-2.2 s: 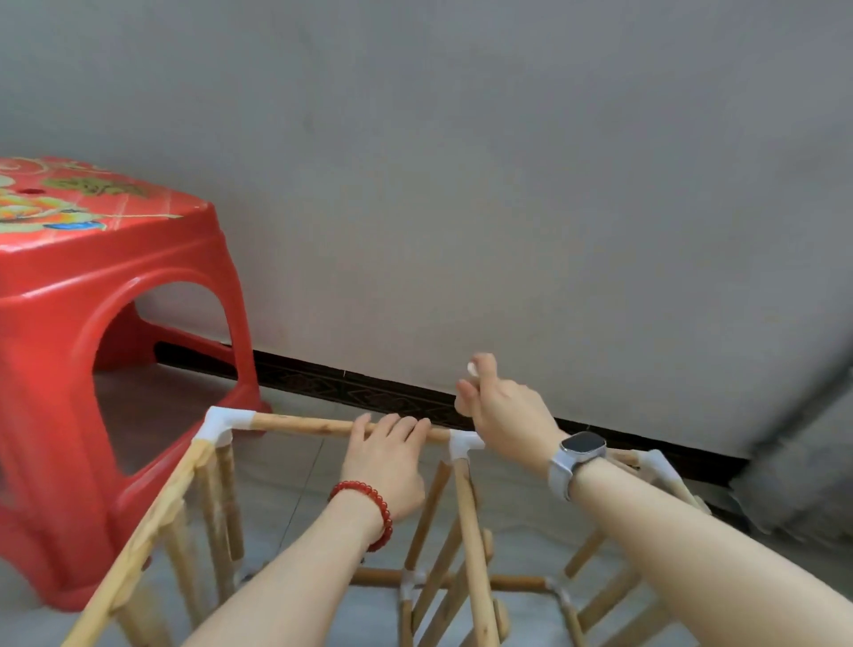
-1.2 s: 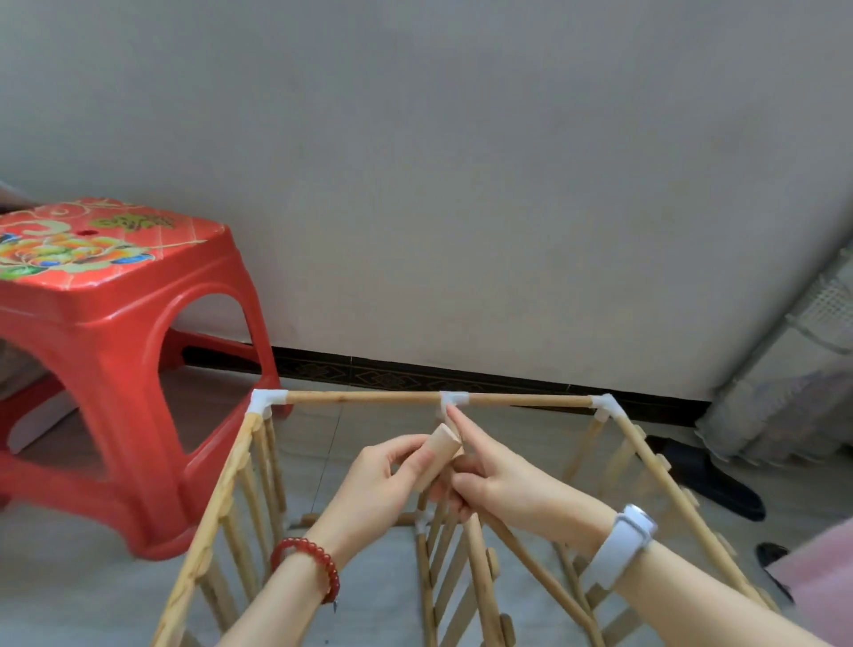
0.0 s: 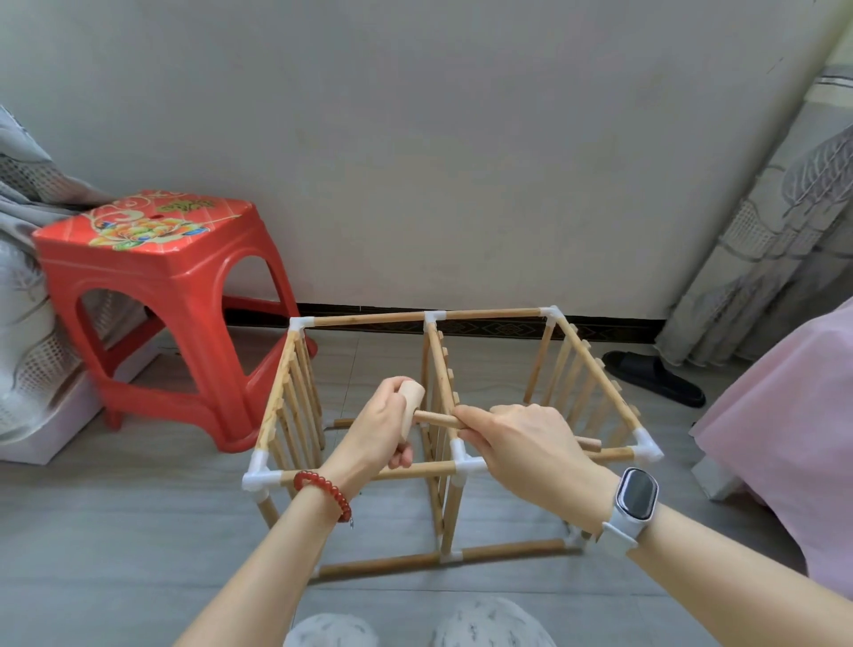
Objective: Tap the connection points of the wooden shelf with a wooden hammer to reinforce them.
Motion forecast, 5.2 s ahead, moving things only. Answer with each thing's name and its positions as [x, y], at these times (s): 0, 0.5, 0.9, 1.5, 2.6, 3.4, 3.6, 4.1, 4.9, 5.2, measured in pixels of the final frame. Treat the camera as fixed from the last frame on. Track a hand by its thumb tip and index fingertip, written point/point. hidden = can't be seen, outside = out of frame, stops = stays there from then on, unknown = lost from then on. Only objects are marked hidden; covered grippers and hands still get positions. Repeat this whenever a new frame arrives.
small wooden hammer: [450, 422] [456, 453] [464, 457] [466, 457] [501, 459] [540, 462] [539, 485] [675, 439] [735, 450] [633, 437]
left hand: [398, 389]/[418, 379] [408, 410]/[437, 402] [422, 393]/[434, 414] [444, 402]/[452, 398] [417, 495]/[431, 439] [520, 394]/[518, 423] [522, 422]/[521, 447] [603, 453]/[587, 426] [591, 493]/[593, 436] [526, 473]/[526, 438]
right hand: [458, 421]/[453, 411] [464, 464]/[458, 476] [482, 478]/[499, 490] [471, 466]/[459, 491] [513, 490]/[506, 494] [572, 495]/[564, 495] [567, 513]/[560, 527] [706, 481]/[699, 489] [742, 505]/[732, 504] [658, 486]/[650, 491]

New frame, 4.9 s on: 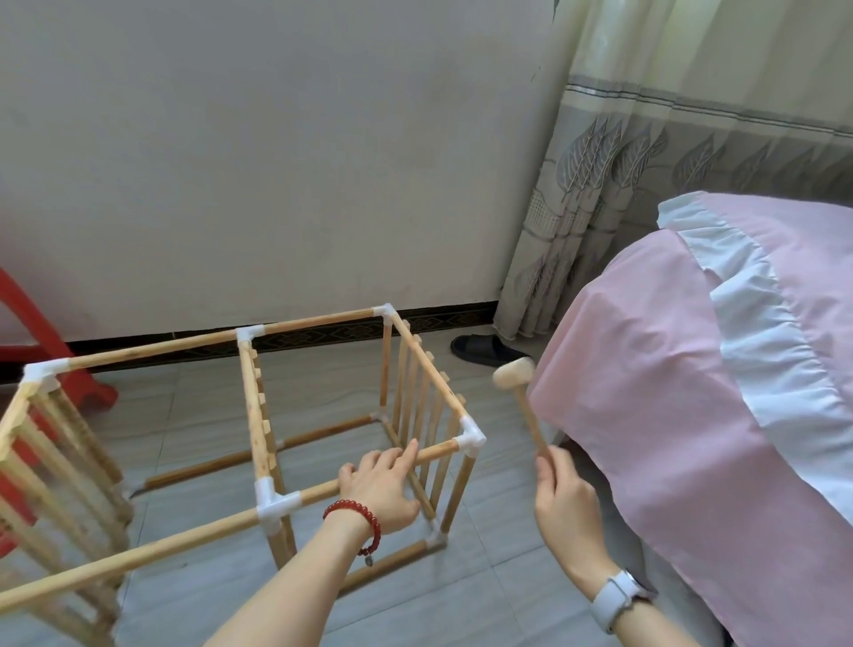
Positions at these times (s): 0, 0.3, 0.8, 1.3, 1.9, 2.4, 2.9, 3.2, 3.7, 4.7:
small wooden hammer: [528, 414] [441, 425] [321, 439] [306, 484] [520, 437] [470, 277] [288, 161] [322, 235] [494, 276] [503, 310]
three-tier slatted wooden shelf: [267, 467] [267, 467] [267, 467] [267, 467] [262, 466] [243, 428] [236, 428] [228, 458] [272, 439] [268, 434]
left hand: [418, 490]/[417, 431] [345, 492]/[344, 452] [234, 512]/[240, 484] [279, 413]/[294, 441] [416, 456]/[406, 461] [342, 335]/[341, 330] [248, 391]/[248, 392] [177, 386]/[163, 321] [307, 317]/[306, 309] [341, 316]/[340, 283]
right hand: [537, 464]/[532, 465] [467, 468]/[461, 475] [343, 492]/[338, 491] [328, 511]/[328, 505] [514, 468]/[504, 479] [458, 295]/[436, 311] [291, 212]/[281, 239] [332, 276]/[325, 303] [469, 268]/[476, 221] [401, 262]/[431, 273]

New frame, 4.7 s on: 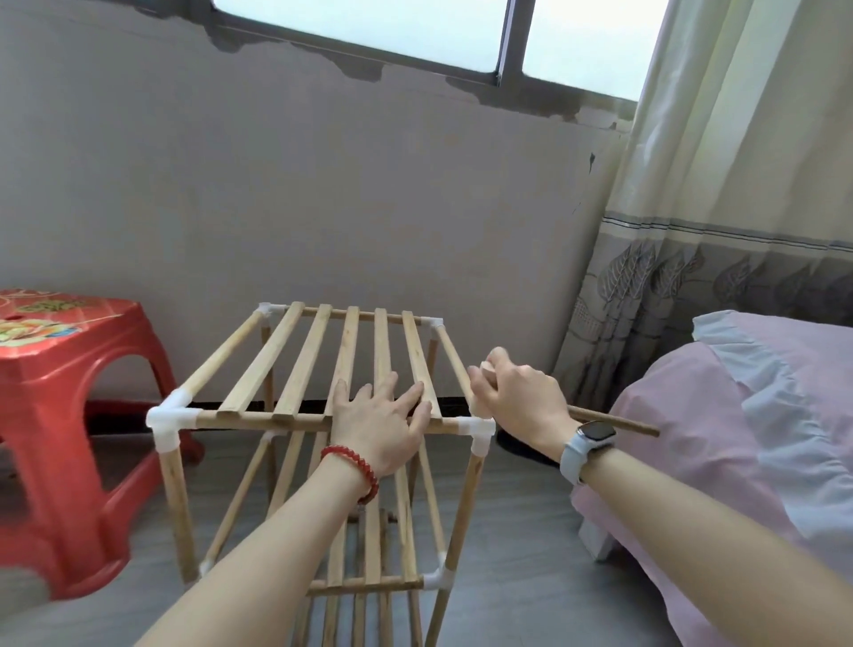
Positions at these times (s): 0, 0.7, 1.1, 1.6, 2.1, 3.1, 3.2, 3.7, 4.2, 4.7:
small wooden hammer: [546, 404] [563, 389] [521, 409] [281, 369] [225, 380] [379, 383] [456, 366] [523, 413] [510, 411] [459, 420]
three-tier slatted wooden shelf: [346, 500] [346, 500] [346, 500] [346, 500] [346, 500] [346, 500] [346, 500] [346, 500] [339, 506] [335, 513]
left hand: [427, 399]/[424, 375] [423, 401]/[420, 376] [392, 394]/[395, 368] [188, 428]/[194, 423] [185, 432]/[192, 434] [218, 426]/[198, 364] [275, 438]/[282, 399] [308, 417]/[284, 400] [389, 437]/[378, 444] [282, 386]/[281, 372]
right hand: [473, 364]/[493, 373] [500, 341]/[518, 352] [457, 360]/[469, 368] [211, 351]/[240, 362] [113, 378]/[146, 376] [299, 349]/[315, 353] [382, 325]/[396, 331] [469, 361]/[482, 376] [458, 377]/[474, 379] [313, 433]/[341, 405]

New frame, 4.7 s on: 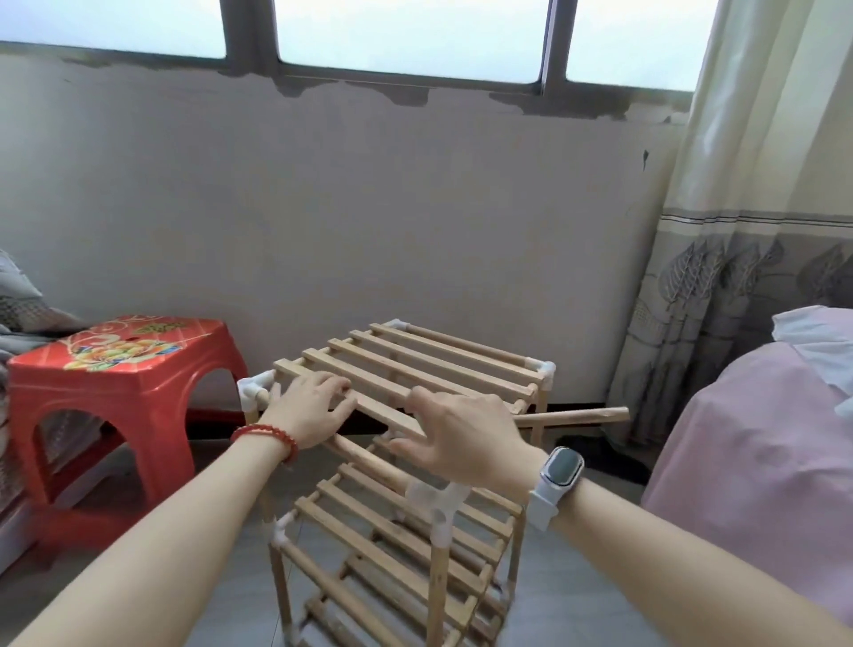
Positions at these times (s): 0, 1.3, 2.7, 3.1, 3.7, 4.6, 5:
small wooden hammer: [520, 422] [476, 415] [620, 404] [702, 366] [688, 405] [506, 435] [436, 430]
three-tier slatted wooden shelf: [400, 514] [418, 508] [433, 522] stops
left hand: [353, 392]/[351, 380] [321, 417]/[329, 389] [525, 437]/[517, 411] [525, 440]/[519, 407] [520, 437]/[517, 406] [482, 410]/[481, 394] [400, 396]/[410, 409]
right hand: [387, 433]/[409, 408] [371, 442]/[377, 409] [559, 336]/[570, 341] [623, 295]/[641, 309] [606, 336]/[627, 342] [499, 394]/[483, 409] [469, 438]/[475, 437]

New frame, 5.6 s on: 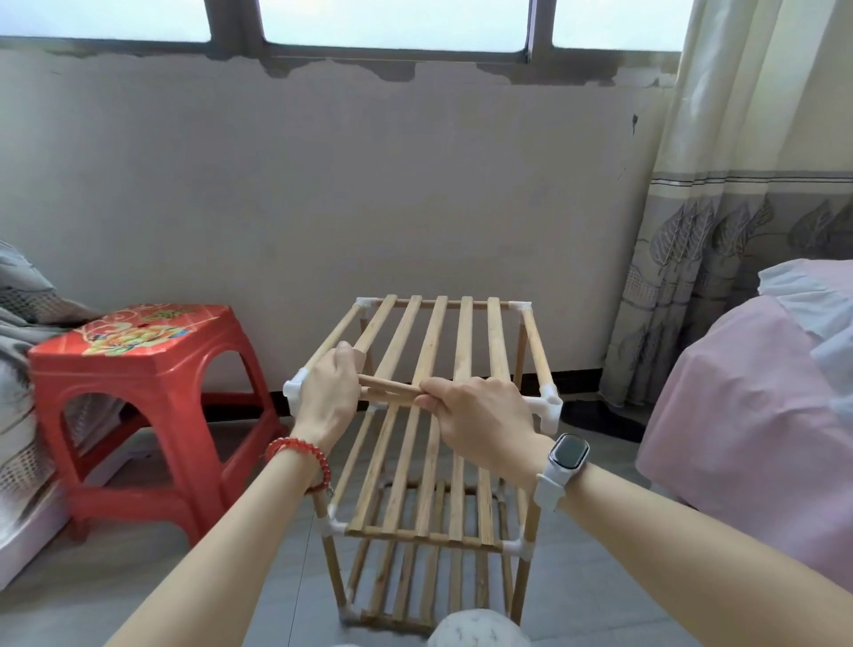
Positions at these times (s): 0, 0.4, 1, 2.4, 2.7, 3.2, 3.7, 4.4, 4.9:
small wooden hammer: [395, 388] [391, 382] [472, 339] [511, 336] [536, 329] [501, 380] [453, 392] [522, 318] [541, 328]
three-tier slatted wooden shelf: [436, 470] [436, 470] [429, 460] [438, 450] stops
left hand: [335, 340]/[358, 372] [334, 334]/[353, 361] [360, 425]/[373, 396] [454, 417]/[445, 369] [454, 417]/[447, 370] [433, 379]/[443, 367] [437, 356]/[431, 379] [415, 407]/[430, 365] [414, 407]/[430, 365]
right hand: [418, 386]/[422, 394] [415, 390]/[414, 400] [494, 366]/[484, 360] [540, 379]/[529, 365] [553, 383]/[544, 367] [532, 411]/[523, 403] [464, 402]/[461, 400] [521, 342]/[505, 314] [531, 355]/[526, 328]

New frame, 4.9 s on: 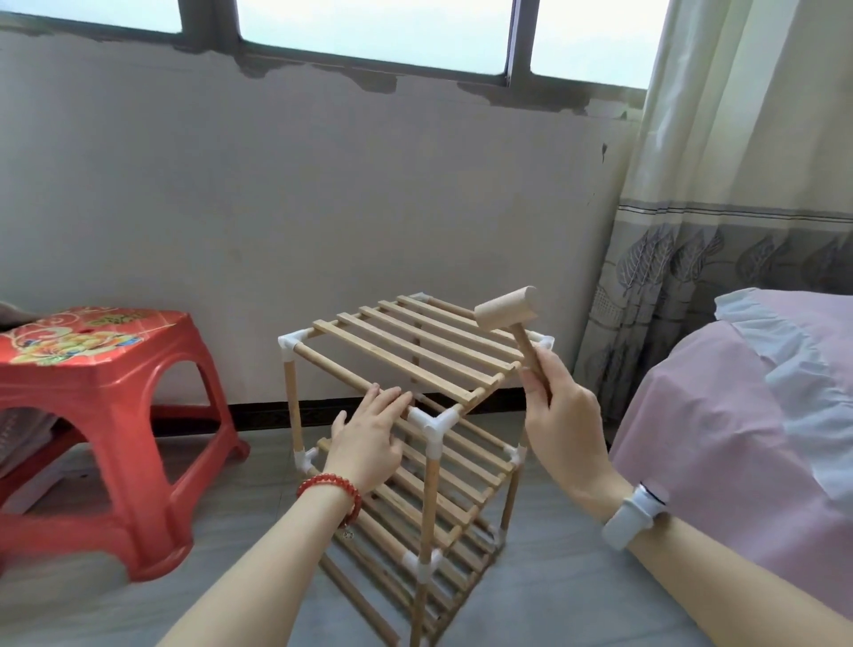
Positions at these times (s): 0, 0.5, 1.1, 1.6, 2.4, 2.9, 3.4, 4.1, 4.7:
small wooden hammer: [528, 351] [411, 410] [78, 426] [72, 348] [83, 341] [83, 341] [83, 341] hidden hidden
three-tier slatted wooden shelf: [413, 476] [413, 476] [413, 476] [413, 476] [413, 476] [389, 454] [398, 444] [425, 494] [424, 489]
left hand: [393, 429]/[411, 385] [392, 372]/[403, 378] [1, 471]/[14, 453] [64, 344]/[50, 353] [124, 386]/[112, 367] [236, 519]/[231, 498] [291, 491]/[294, 470] [371, 474]/[369, 439] [362, 513]/[361, 512]
right hand: [518, 379]/[514, 350] [416, 436]/[415, 447] [195, 405]/[183, 372] [138, 375]/[119, 350] [182, 386]/[168, 383] [332, 513]/[330, 482] [374, 494]/[371, 474] [451, 462]/[435, 442] [382, 502]/[377, 501]

